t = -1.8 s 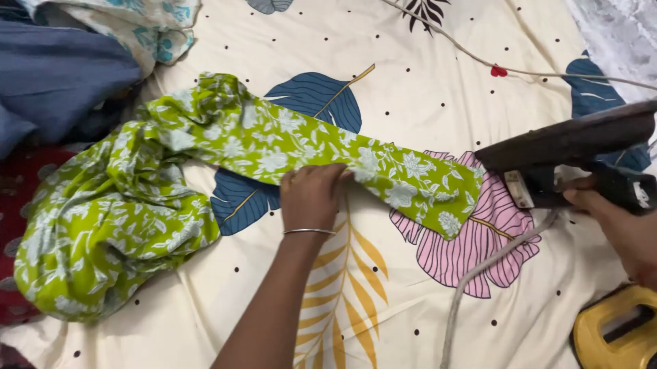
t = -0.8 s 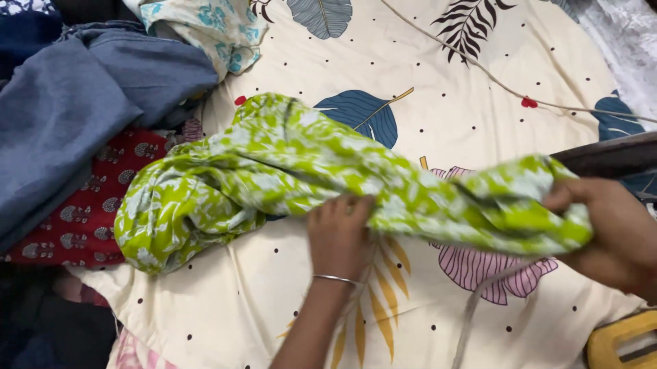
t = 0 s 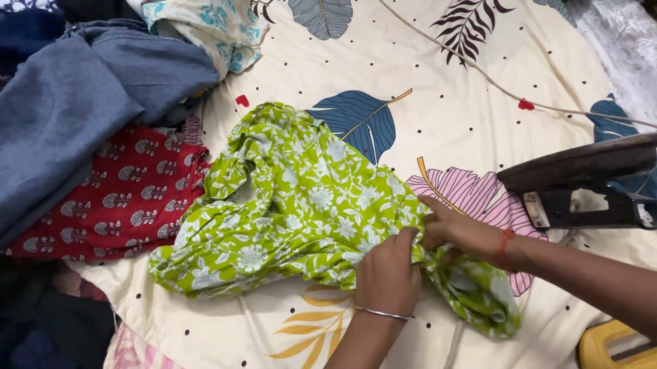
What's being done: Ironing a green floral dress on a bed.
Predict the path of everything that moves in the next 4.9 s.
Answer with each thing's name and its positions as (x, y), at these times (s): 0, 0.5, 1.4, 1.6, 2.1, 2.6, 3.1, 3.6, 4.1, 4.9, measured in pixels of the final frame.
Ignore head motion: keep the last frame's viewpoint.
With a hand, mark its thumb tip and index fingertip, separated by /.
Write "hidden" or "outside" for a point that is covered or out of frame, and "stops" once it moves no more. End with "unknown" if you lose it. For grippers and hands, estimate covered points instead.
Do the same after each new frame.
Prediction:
green floral dress: (313, 220) (307, 212) (301, 185) (294, 185) (303, 244) (337, 259) (349, 255) (334, 256) (337, 269) (351, 262)
left hand: (408, 261)/(412, 233) (416, 222)/(420, 202) (278, 202)/(277, 180) (240, 215)/(238, 186) (332, 355)/(332, 325) (343, 215)/(352, 208) (370, 217)/(379, 195) (321, 189)/(310, 179) (346, 220)/(325, 204) (365, 215)/(371, 175)
right hand: (418, 237)/(417, 199) (413, 188)/(411, 197) (390, 176)/(396, 165) (419, 164)/(419, 152) (465, 265)/(444, 257) (403, 219)/(421, 188) (425, 193)/(437, 189) (432, 212)/(400, 173) (399, 212)/(391, 216) (390, 209)/(377, 193)

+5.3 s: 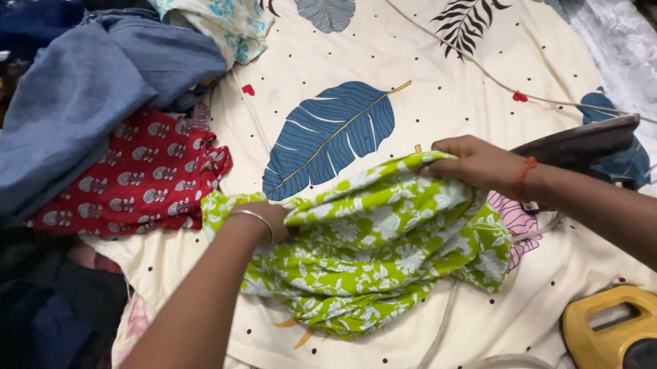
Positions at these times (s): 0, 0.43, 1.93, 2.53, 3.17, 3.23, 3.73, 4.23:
green floral dress: (370, 241) (453, 280) (416, 203) (416, 208) (428, 208) stops
left hand: (296, 233)/(289, 219) (438, 325)/(412, 328) (258, 142)/(243, 129) (239, 174)/(226, 171) (259, 184)/(248, 173) (255, 175)/(246, 167) (258, 167)/(261, 154) (243, 167)/(257, 146)
right hand: (427, 170)/(421, 173) (426, 188)/(426, 191) (431, 175)/(458, 131) (428, 233)/(429, 190) (474, 223)/(457, 205) (478, 222)/(470, 211) (446, 193)/(444, 177) (454, 172)/(453, 171)

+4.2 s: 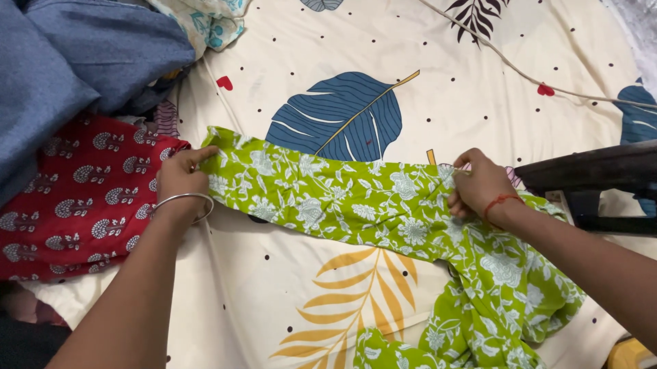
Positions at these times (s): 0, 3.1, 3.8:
green floral dress: (431, 225) (418, 212) (339, 181)
black clothes iron: (601, 184) (474, 148) (404, 211)
left hand: (195, 181)/(211, 150) (210, 188)/(221, 173) (212, 186)/(212, 169)
right hand: (458, 174)/(456, 171) (458, 130)/(459, 100) (379, 207)/(399, 199)

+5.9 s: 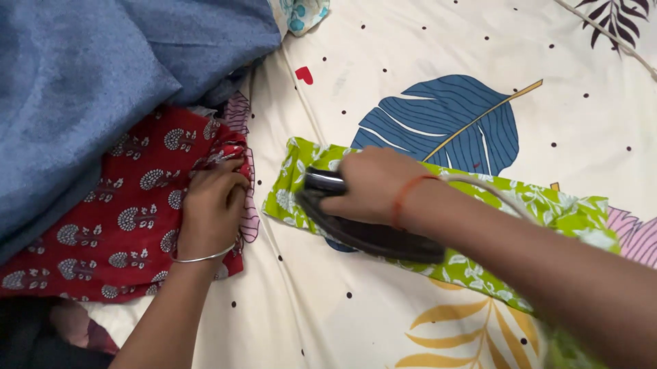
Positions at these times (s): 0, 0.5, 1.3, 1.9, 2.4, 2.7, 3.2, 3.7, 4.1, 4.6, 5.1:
green floral dress: (483, 277) (456, 258) (440, 257) (465, 258) (506, 269) (505, 294) (479, 267) (517, 274) (512, 299) (512, 297) (514, 279)
black clothes iron: (370, 220) (356, 210) (344, 195) (513, 216) (506, 206) (504, 248) (552, 265) (542, 230) (519, 257) (491, 250) (410, 228)
left hand: (241, 190)/(245, 182) (265, 209)/(246, 210) (256, 207)/(248, 210) (252, 206)/(239, 210) (310, 150)/(274, 145) (313, 162)/(280, 153) (282, 136)/(269, 143) (285, 124)/(273, 133) (287, 138)/(269, 149) (270, 140)/(258, 148) (272, 146)/(257, 152)
right hand: (328, 208)/(352, 192) (316, 198)/(339, 182) (304, 178)/(331, 161) (479, 202)/(506, 195) (473, 191)/(502, 187) (467, 247)/(482, 232) (526, 262)/(526, 243) (501, 202)/(538, 212) (483, 246)/(508, 237) (448, 239)/(479, 231) (366, 217)/(395, 208)

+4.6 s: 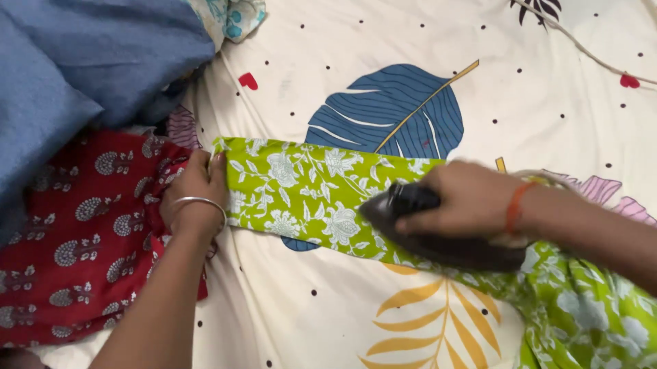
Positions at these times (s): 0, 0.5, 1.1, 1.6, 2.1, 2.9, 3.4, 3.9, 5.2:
green floral dress: (462, 277) (461, 259) (461, 259) (425, 241) (452, 254) (525, 285) (428, 177) (428, 177) (448, 256)
black clothes iron: (441, 234) (362, 225) (275, 186) (346, 189) (480, 213) (428, 241) (300, 214) (277, 176) (453, 205)
left hand: (219, 158)/(210, 167) (221, 163)/(209, 171) (196, 178)/(188, 182) (218, 206)/(203, 215) (220, 211)/(202, 217) (217, 208)/(204, 210) (194, 196)/(187, 195) (213, 207)/(187, 199) (208, 212)/(212, 189)
right hand: (399, 230)/(430, 217) (317, 221)/(347, 207) (227, 177)/(250, 156) (293, 173)/(327, 156) (433, 194)/(462, 187) (386, 239)/(413, 224) (256, 221)/(286, 198) (230, 163)/(253, 147) (414, 185)/(447, 176)

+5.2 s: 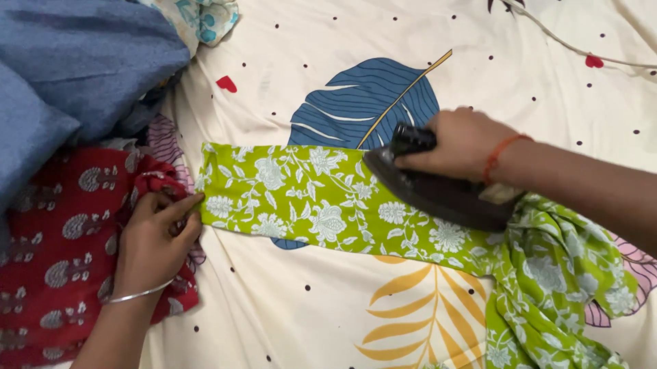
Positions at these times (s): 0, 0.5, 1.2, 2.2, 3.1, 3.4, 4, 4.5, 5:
green floral dress: (441, 238) (435, 247) (438, 174) (426, 246) (417, 170) (417, 170) (417, 170) (368, 231) (406, 222)
black clothes iron: (441, 187) (424, 191) (279, 200) (345, 210) (253, 186) (256, 198) (262, 211) (266, 180) (334, 164)
left hand: (196, 217)/(198, 194) (191, 218)/(191, 195) (166, 215)/(159, 206) (204, 225)/(172, 222) (188, 228)/(162, 205) (194, 229)/(169, 209) (186, 228)/(160, 215) (190, 236)/(192, 217) (190, 231)/(186, 224)
right hand: (402, 170)/(433, 158) (377, 176)/(416, 167) (221, 200)/(250, 173) (292, 209)/(329, 183) (196, 177)/(224, 157) (198, 202)/(226, 174) (213, 225)/(239, 198) (213, 169)/(238, 149) (279, 147)/(315, 128)

